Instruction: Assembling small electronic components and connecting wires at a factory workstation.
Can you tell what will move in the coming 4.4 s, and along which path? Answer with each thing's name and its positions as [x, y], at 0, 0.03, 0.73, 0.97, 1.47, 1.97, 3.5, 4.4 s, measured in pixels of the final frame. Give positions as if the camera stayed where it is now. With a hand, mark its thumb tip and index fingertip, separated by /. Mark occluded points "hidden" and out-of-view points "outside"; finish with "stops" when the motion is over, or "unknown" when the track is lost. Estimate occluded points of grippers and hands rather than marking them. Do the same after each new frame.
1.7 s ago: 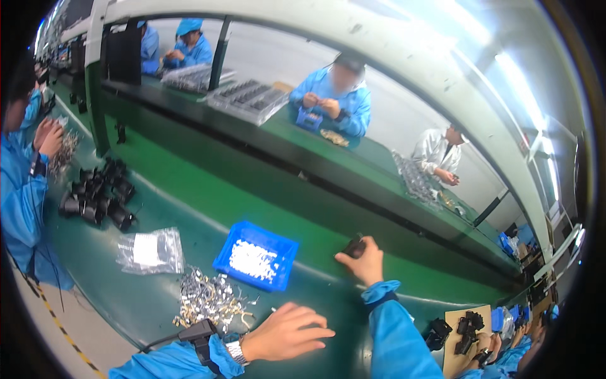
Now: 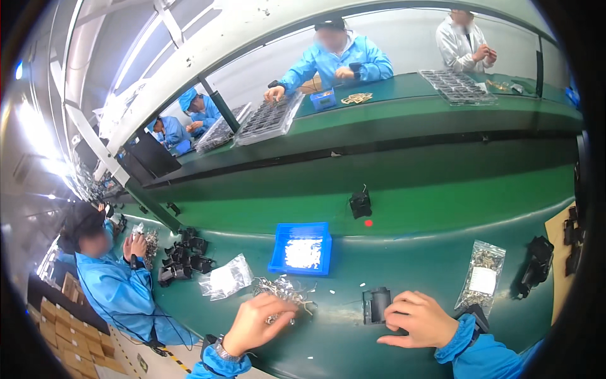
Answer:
black plastic housing: [378, 306] [377, 308] [379, 317] [380, 321] [401, 305] hidden hidden hidden
left hand: [290, 312]/[295, 308] [292, 314]/[297, 309] [295, 291]/[297, 288] [343, 297]/[344, 294] [388, 308]/[387, 304] [374, 306]/[373, 301] [370, 325]/[379, 314] [378, 321]/[379, 314]
right hand: [382, 337]/[392, 329] [380, 339]/[394, 329] [379, 338]/[408, 333] [384, 338]/[409, 333] [389, 318]/[395, 305] [383, 312]/[387, 306] unknown

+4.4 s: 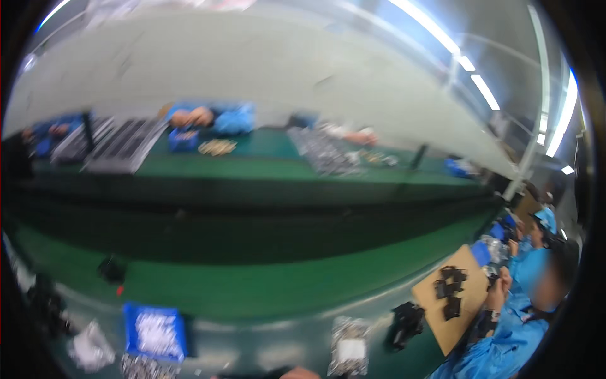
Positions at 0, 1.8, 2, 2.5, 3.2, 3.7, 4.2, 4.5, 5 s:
left hand: outside outside/[262, 372] outside/[266, 377] outside outside outside outside outside outside

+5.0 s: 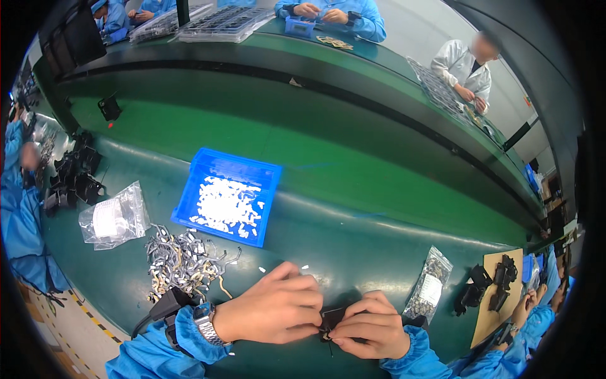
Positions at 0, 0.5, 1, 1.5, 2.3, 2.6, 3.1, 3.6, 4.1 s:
black plastic housing: [333, 320] [337, 325] [335, 330] [337, 325] [346, 308] [343, 305] [342, 299] [368, 253] [254, 137]
left hand: [313, 334]/[312, 326] [309, 328]/[312, 322] [309, 323]/[311, 317] [308, 311]/[311, 304] [320, 332]/[325, 324] [321, 333]/[325, 325] [328, 330]/[331, 321] [333, 307]/[344, 291] [336, 322]/[345, 310]
right hand: [332, 340]/[332, 334] [317, 343]/[327, 305] [317, 341]/[327, 312] [323, 340]/[326, 308] [331, 339]/[334, 329] [331, 339]/[337, 329] [337, 333]/[338, 329] [351, 272]/[356, 232] [367, 209]/[409, 164]

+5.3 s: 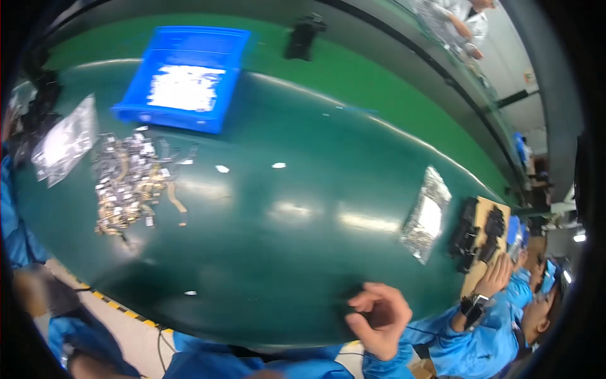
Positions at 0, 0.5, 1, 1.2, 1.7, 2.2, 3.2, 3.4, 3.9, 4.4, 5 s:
black plastic housing: [460, 239] [460, 239] [460, 239] [460, 239] [436, 243] [278, 251] [271, 262] [269, 260] [266, 260] [267, 259] [273, 256]
short wire with connector: hidden hidden hidden hidden hidden hidden hidden hidden hidden [134, 217] [192, 211]
right hand: [345, 318]/[368, 282] [328, 310]/[339, 294] [326, 341]/[334, 325] [417, 273]/[445, 242] [418, 276]/[422, 269] [264, 282]/[257, 273] [242, 284]/[252, 239] [241, 281]/[250, 238] [241, 280]/[247, 239] [244, 280]/[250, 240] [250, 269]/[261, 229]

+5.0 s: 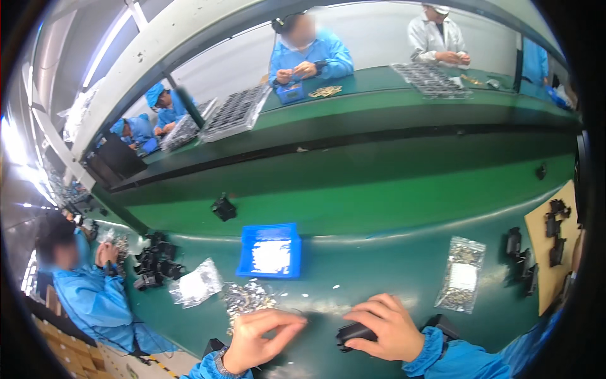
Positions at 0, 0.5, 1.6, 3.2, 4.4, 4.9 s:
black plastic housing: [356, 334] [356, 338] [356, 338] hidden [359, 335] [373, 334]
short wire with connector: [303, 316] [364, 304] [361, 321] hidden [376, 323] [366, 349]
left hand: [298, 327]/[301, 320] [345, 317]/[355, 311] [354, 322]/[353, 316] [313, 295]/[320, 285] [358, 350]/[362, 310] [358, 353]/[360, 326]
right hand: [342, 344]/[348, 320] [365, 313]/[365, 311] [364, 322]/[367, 319] [354, 317]/[359, 313] [386, 338]/[382, 330] [380, 358]/[375, 353]

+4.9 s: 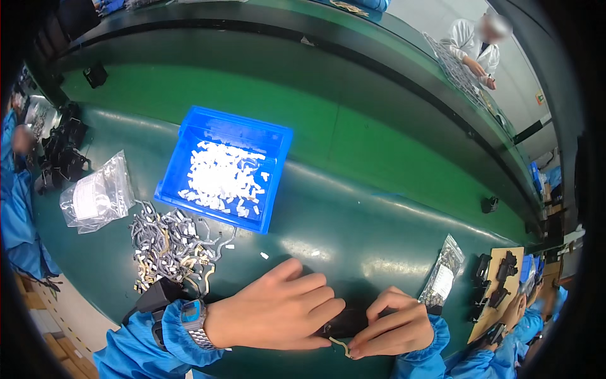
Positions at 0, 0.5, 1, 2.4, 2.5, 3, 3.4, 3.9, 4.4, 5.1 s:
black plastic housing: [345, 322] [346, 323] [348, 324] [346, 319] [346, 318] [346, 319] [350, 316] [350, 317] [354, 292] [351, 286]
short wire with connector: [340, 344] [338, 347] [341, 348] [329, 332] [330, 330] [327, 323] [333, 319] [328, 318] hidden hidden
left hand: [324, 343]/[333, 310] [316, 342]/[340, 307] [318, 341]/[340, 306] [319, 325]/[317, 321] [318, 323]/[317, 321] [311, 317]/[314, 315] [309, 311]/[307, 311] [310, 304]/[311, 303] [327, 320]/[327, 314] [331, 318]/[334, 311]
right hand: [357, 359]/[353, 352] [362, 357]/[353, 353] [362, 357]/[356, 350] [332, 338]/[336, 332] [331, 340]/[336, 331] [326, 333]/[334, 297] [330, 327]/[341, 296] [331, 329]/[338, 296] [337, 330]/[342, 315] [340, 323]/[346, 319]

